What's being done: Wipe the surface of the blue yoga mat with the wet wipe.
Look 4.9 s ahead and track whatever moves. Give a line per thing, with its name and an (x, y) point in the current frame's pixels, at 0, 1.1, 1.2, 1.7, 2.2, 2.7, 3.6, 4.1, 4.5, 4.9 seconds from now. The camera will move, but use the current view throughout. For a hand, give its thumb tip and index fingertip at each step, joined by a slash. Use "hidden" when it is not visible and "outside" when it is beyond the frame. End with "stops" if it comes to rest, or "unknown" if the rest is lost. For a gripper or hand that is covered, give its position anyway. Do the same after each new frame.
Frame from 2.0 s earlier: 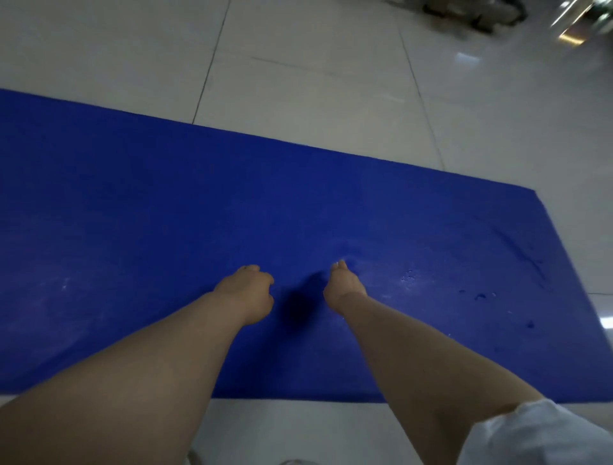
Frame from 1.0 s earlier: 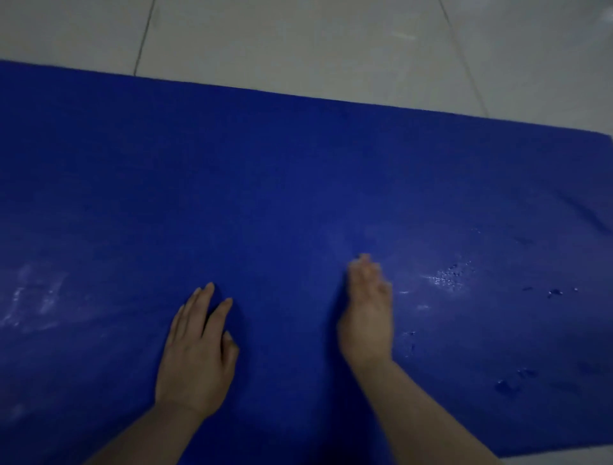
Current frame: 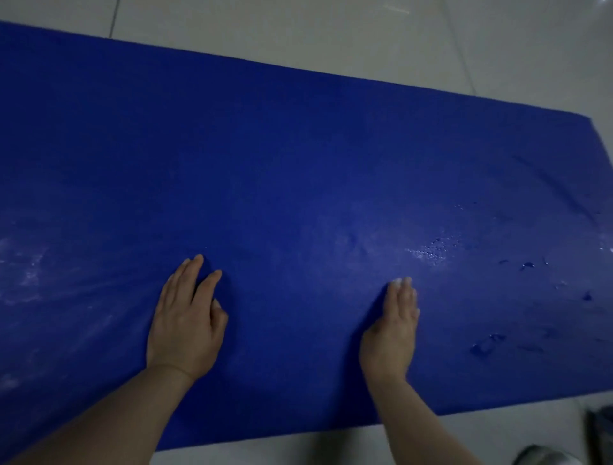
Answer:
white wet wipe: (397, 282) (304, 335) (375, 333) (395, 340) (324, 342) (334, 328) (404, 316) (440, 324) (450, 314) (408, 289)
left hand: (213, 300)/(212, 275) (210, 299)/(212, 272) (210, 298)/(212, 272) (209, 298)/(212, 271) (208, 299)/(210, 272) (264, 323)/(267, 290) (285, 319)/(274, 291) stops
right hand: (391, 334)/(399, 287) (321, 386)/(312, 336) (377, 388)/(382, 335) (393, 396)/(401, 339) (328, 391)/(326, 343) (348, 380)/(339, 332) (429, 361)/(410, 313) (446, 373)/(441, 321) (450, 366)/(451, 315) (418, 342)/(408, 294)

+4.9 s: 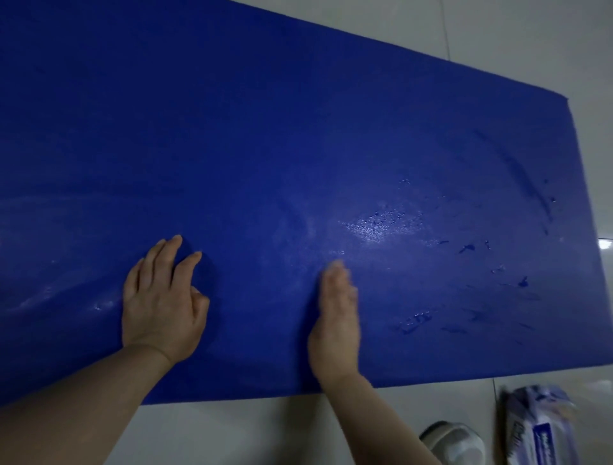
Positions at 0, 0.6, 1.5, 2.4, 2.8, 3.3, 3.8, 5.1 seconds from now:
white wet wipe: (335, 264) (389, 246) (307, 214) (291, 210) (294, 207) (397, 185) (387, 154) (320, 99)
left hand: (193, 287)/(188, 258) (192, 288)/(188, 258) (193, 287)/(189, 257) (192, 286)/(189, 258) (230, 272)/(242, 233) (262, 224)/(260, 200) stops
right hand: (337, 318)/(335, 269) (387, 298)/(391, 249) (332, 260)/(317, 216) (309, 259)/(295, 211) (305, 245)/(296, 207) (403, 226)/(396, 183) (381, 191)/(391, 150) (329, 139)/(322, 98)

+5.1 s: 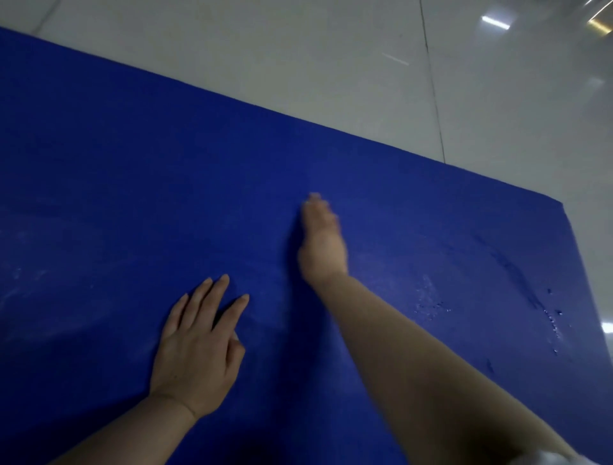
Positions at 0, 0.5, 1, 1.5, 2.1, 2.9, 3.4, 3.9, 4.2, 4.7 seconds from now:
white wet wipe: (312, 197) (359, 207) (361, 209) (409, 200) (287, 164) (403, 175) (355, 144) (392, 146) (345, 134) (392, 160)
left hand: (232, 333)/(238, 302) (232, 334)/(236, 307) (278, 264)/(268, 240) (279, 262)/(270, 239) (281, 263)/(270, 242) (291, 226)/(291, 208) (293, 228)/(292, 212) (294, 226)/(292, 211) stops
right hand: (319, 237)/(315, 195) (359, 244)/(361, 205) (364, 244)/(366, 205) (410, 228)/(414, 195) (290, 203)/(292, 160) (396, 206)/(408, 172) (366, 175)/(357, 145) (402, 173)/(400, 145) (361, 172)/(348, 132) (408, 196)/(397, 159)

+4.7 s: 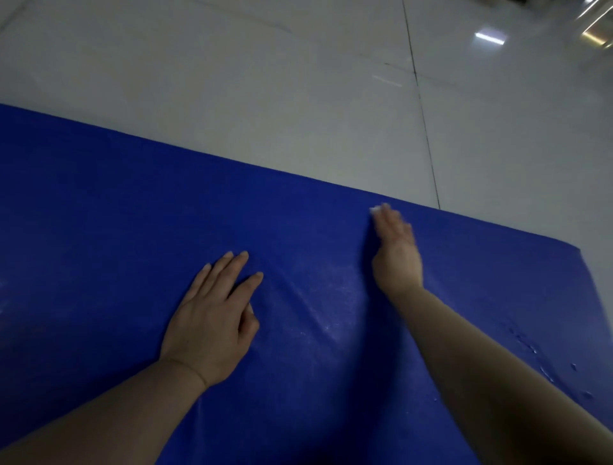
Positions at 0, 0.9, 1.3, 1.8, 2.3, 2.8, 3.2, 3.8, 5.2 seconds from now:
white wet wipe: (375, 210) (469, 285) (467, 301) (423, 295) (390, 312) (355, 346) (385, 360) (358, 360) (372, 354)
left hand: (249, 304)/(253, 278) (249, 300)/(253, 274) (250, 300)/(253, 272) (243, 311)/(250, 281) (279, 394)/(279, 351) (280, 391)/(280, 352) (280, 392)/(280, 350) (280, 392)/(280, 351) (261, 446)/(266, 395)
right hand: (395, 253)/(381, 209) (468, 331)/(473, 284) (463, 349)/(468, 296) (425, 345)/(427, 296) (399, 358)/(388, 307) (381, 408)/(362, 347) (404, 430)/(391, 363) (393, 425)/(366, 364) (372, 414)/(371, 356)

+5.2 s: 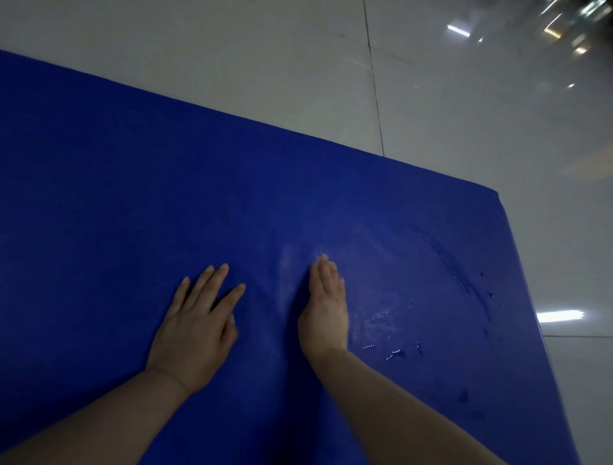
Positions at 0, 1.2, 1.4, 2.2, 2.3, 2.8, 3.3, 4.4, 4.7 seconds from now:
white wet wipe: (319, 258) (384, 317) (286, 324) (284, 337) (291, 340) (378, 341) (249, 372) (359, 420) (395, 423)
left hand: (228, 315)/(233, 289) (231, 311)/(236, 287) (231, 310)/(236, 287) (230, 309)/(235, 286) (231, 309)/(235, 285) (216, 397)/(229, 371) (197, 445)/(216, 400) (198, 438)/(213, 398) (199, 437)/(212, 397)
right hand: (319, 302)/(318, 259) (385, 371)/(388, 318) (304, 384)/(296, 327) (296, 395)/(288, 343) (319, 393)/(303, 339) (377, 386)/(384, 339) (271, 425)/(251, 376) outside/(360, 425) outside/(399, 423)

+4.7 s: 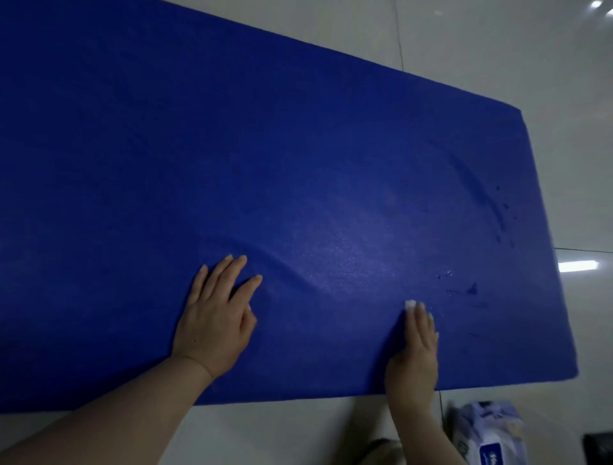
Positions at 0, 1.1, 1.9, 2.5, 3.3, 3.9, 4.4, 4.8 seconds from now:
white wet wipe: (410, 305) (326, 312) (413, 304) (342, 290) (359, 303) (312, 248) (419, 250) (369, 233)
left hand: (245, 302)/(251, 281) (246, 302)/(251, 281) (246, 300)/(250, 280) (247, 301)/(252, 278) (246, 300)/(251, 281) (246, 299)/(252, 279) (300, 300)/(309, 271) (318, 297)/(316, 269)
right hand: (412, 363)/(414, 302) (345, 362)/(334, 313) (405, 359)/(411, 308) (372, 334)/(350, 290) (368, 358)/(364, 308) (340, 292)/(320, 250) (419, 294)/(424, 250) (386, 276)/(373, 232)

